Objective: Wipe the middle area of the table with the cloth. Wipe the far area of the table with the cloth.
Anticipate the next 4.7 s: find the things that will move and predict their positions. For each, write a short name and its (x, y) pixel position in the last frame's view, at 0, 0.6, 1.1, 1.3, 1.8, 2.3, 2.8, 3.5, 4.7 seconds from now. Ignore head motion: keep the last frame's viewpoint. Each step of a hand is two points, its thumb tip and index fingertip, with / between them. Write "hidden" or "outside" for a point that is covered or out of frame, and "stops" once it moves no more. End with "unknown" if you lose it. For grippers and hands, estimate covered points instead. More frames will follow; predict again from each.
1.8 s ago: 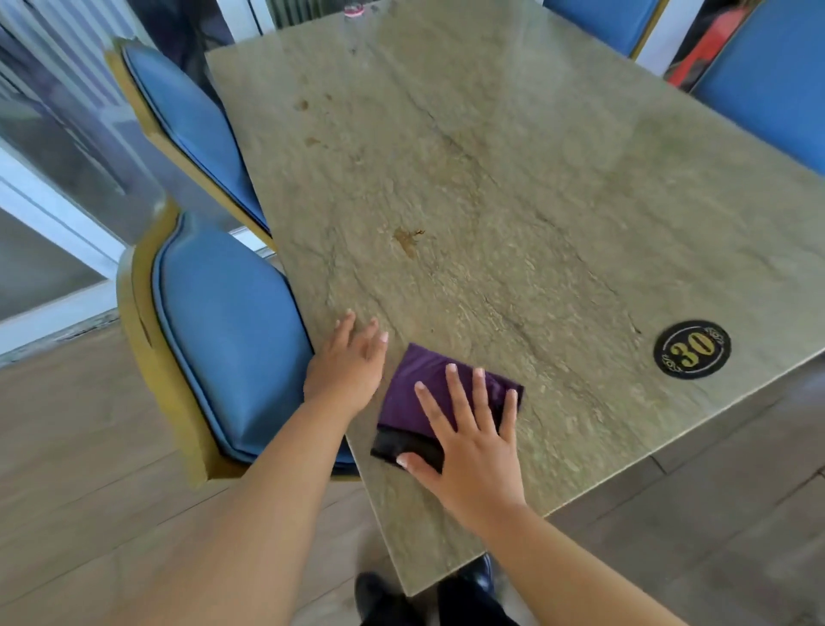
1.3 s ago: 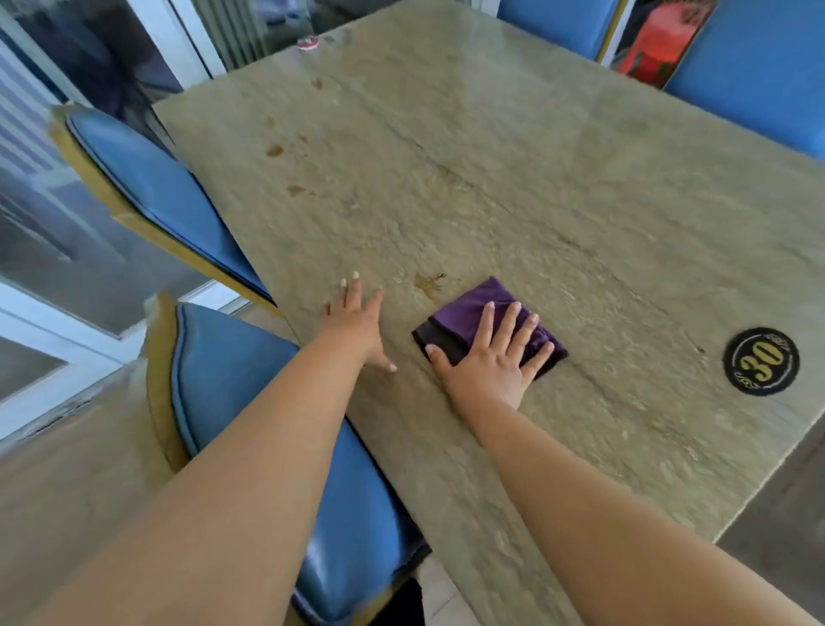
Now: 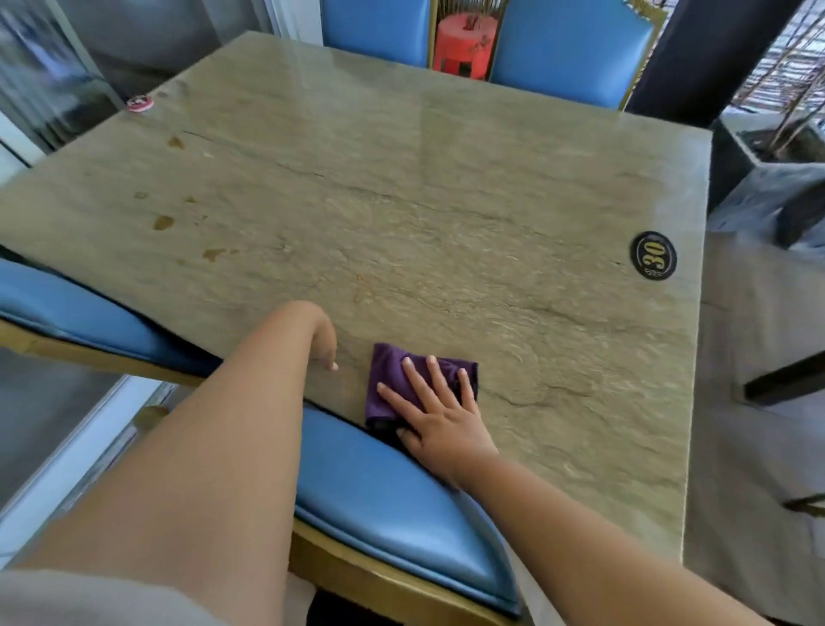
purple and black cloth: (415, 387) (448, 372) (405, 252) (366, 240) (437, 284) (465, 230) (392, 199) (432, 276) (378, 270)
left hand: (331, 366)/(309, 327) (346, 292)/(345, 252) (334, 286)/(333, 246) (328, 281)/(325, 238) (353, 254)/(357, 230) (365, 257)/(365, 220) (283, 250)/(290, 227) (290, 254)/(295, 219) (265, 261)/(289, 238)
right hand: (398, 425)/(384, 379) (395, 383)/(459, 338) (366, 252)/(402, 220) (365, 253)/(349, 225) (421, 299)/(453, 275) (444, 239)/(478, 220) (379, 214)/(394, 185) (427, 284)/(432, 264) (371, 287)/(381, 253)

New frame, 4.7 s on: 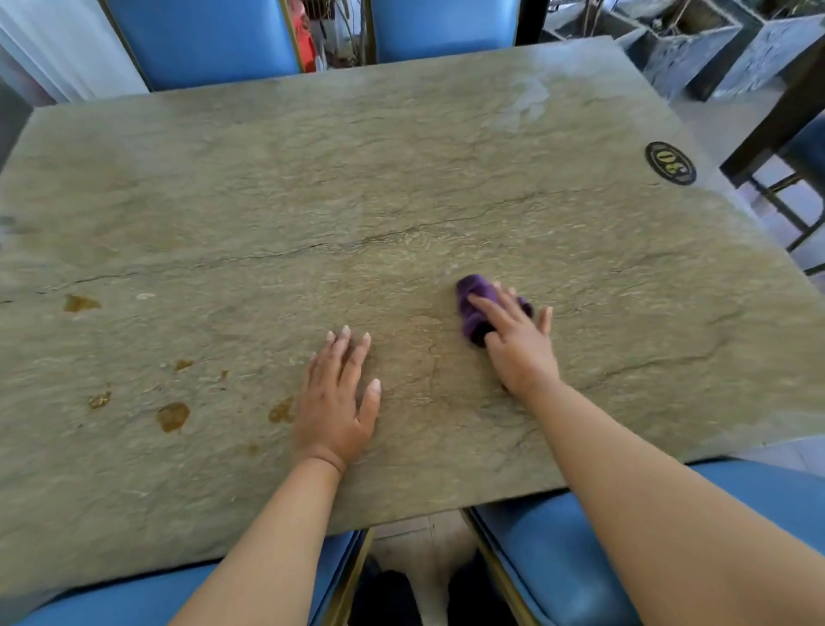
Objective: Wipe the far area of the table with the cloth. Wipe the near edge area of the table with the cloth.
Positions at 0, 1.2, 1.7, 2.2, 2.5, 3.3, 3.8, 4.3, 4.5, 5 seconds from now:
purple and black cloth: (485, 311) (424, 420) (310, 313) (309, 235) (346, 259) (303, 260) (224, 221) (237, 271) (198, 225) (127, 258)
left hand: (374, 379)/(363, 336) (355, 361)/(358, 336) (292, 330)/(277, 300) (289, 331)/(272, 296) (286, 327)/(272, 293) (197, 281)/(186, 246) (172, 281)/(171, 240) (251, 280)/(264, 250) (204, 222)/(204, 203) (149, 285)/(161, 256)
right hand: (492, 333)/(473, 293) (412, 446)/(426, 392) (309, 339)/(302, 295) (300, 256)/(301, 220) (347, 280)/(336, 246) (281, 276)/(308, 243) (225, 238)/(211, 209) (288, 269)/(290, 241) (292, 273)/(291, 241) (182, 284)/(194, 250)

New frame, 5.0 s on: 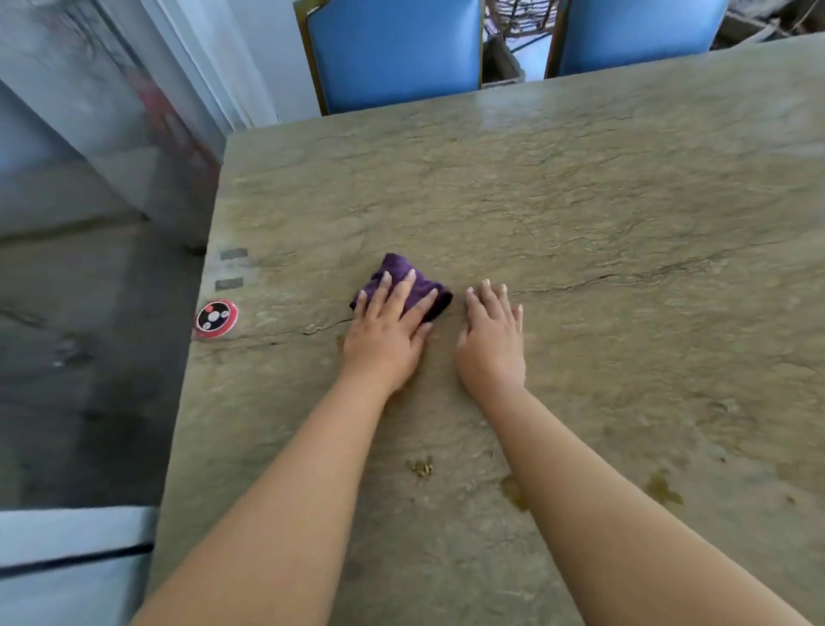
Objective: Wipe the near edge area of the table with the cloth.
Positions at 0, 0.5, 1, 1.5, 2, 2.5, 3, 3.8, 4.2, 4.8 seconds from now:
purple and black cloth: (400, 293) (301, 273) (320, 361) (429, 356) (478, 324) (441, 357) (297, 382) (211, 549) (318, 543) (548, 444)
left hand: (427, 324)/(432, 290) (316, 295)/(326, 267) (333, 388)/(349, 353) (436, 398)/(457, 357) (496, 364)/(514, 326) (283, 428)/(288, 391) (237, 503)/(223, 452) outside/(120, 623) outside/(208, 594) (377, 503)/(364, 464)
right hand: (469, 323)/(472, 283) (392, 303)/(388, 260) (408, 322)/(394, 289) (487, 359)/(507, 310) (527, 364)/(525, 302) (400, 372)/(453, 326) (330, 395)/(283, 361) (227, 582)/(175, 519) (345, 573)/(286, 516) (541, 480)/(533, 410)

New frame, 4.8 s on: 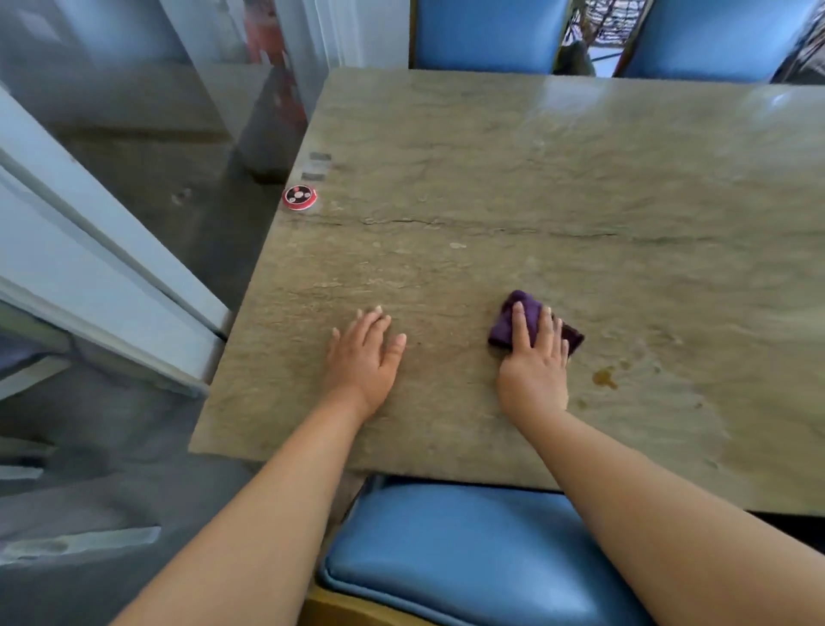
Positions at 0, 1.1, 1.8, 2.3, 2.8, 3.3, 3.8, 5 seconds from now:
purple and black cloth: (528, 328) (388, 369) (498, 408) (546, 378) (542, 323) (616, 361) (734, 322) (567, 338)
left hand: (395, 334)/(389, 316) (351, 329)/(358, 298) (464, 329)/(481, 317) (505, 341)/(514, 312) (515, 341)/(504, 297) (515, 340)/(518, 311) (586, 342)/(584, 314) (514, 321)/(497, 303)
right hand: (517, 353)/(524, 301) (387, 396)/(352, 352) (523, 434)/(474, 397) (547, 408)/(514, 363) (527, 348)/(516, 301) (615, 383)/(595, 339) (740, 350)/(761, 280) (561, 355)/(522, 323)

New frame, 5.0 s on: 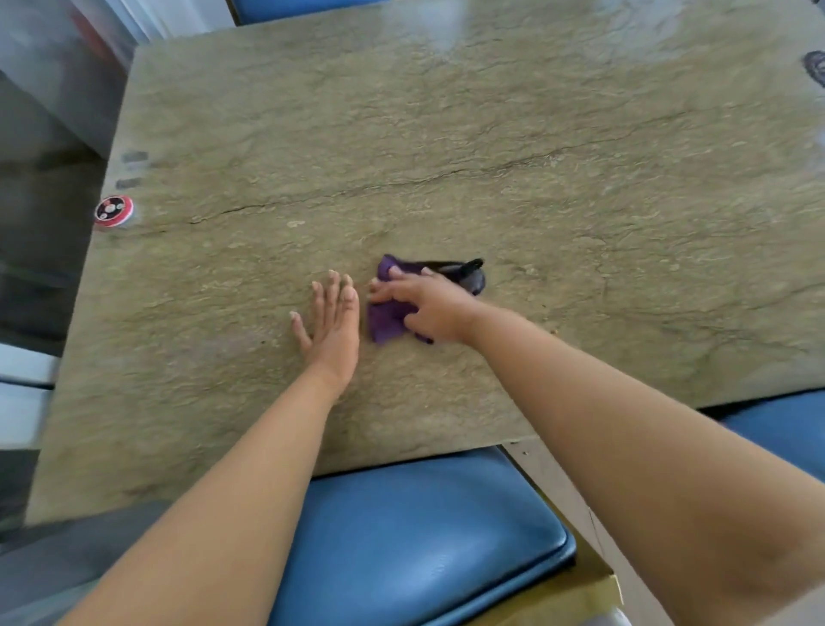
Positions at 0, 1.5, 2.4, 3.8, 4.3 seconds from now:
purple and black cloth: (415, 296) (504, 347) (548, 305) (433, 418) (434, 404)
left hand: (352, 293)/(344, 275) (535, 394)/(543, 323) (533, 321)/(561, 271) (411, 445)/(466, 425) (419, 430)/(464, 404)
right hand: (411, 315)/(366, 292) (613, 304)/(612, 261) (685, 307)/(681, 297) (587, 375)/(579, 332) (598, 350)/(596, 320)

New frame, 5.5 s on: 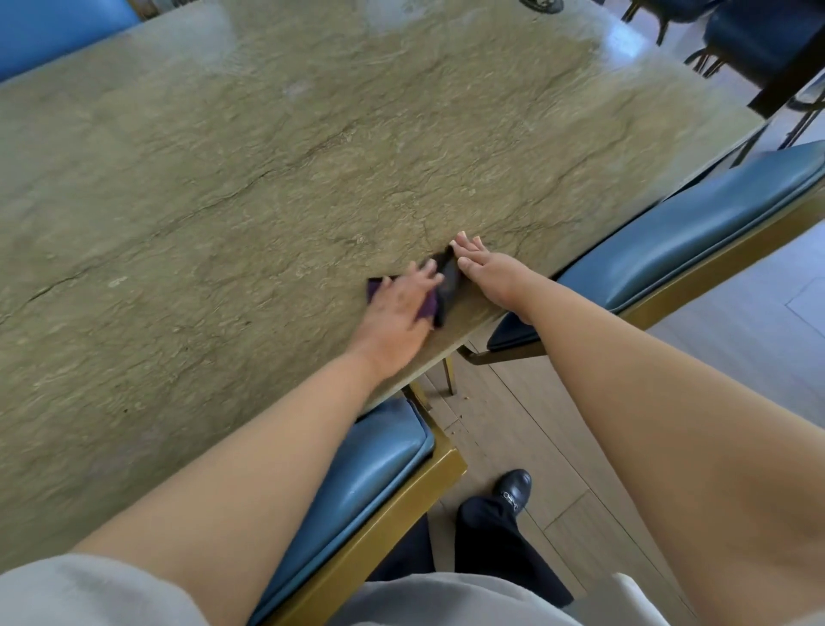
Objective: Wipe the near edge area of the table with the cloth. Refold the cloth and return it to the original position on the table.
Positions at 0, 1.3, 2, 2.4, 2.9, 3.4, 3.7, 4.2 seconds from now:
purple and black cloth: (419, 293) (427, 329) (425, 341) (517, 370) (758, 219) outside outside outside
left hand: (424, 313)/(440, 269) (378, 304)/(370, 275) (372, 291)/(366, 272) (424, 267)/(399, 276) (787, 170)/(744, 171) outside outside outside
right hand: (463, 260)/(451, 243) (411, 343)/(405, 294) (422, 345)/(394, 312) (506, 351)/(482, 328) outside/(772, 120) outside outside outside

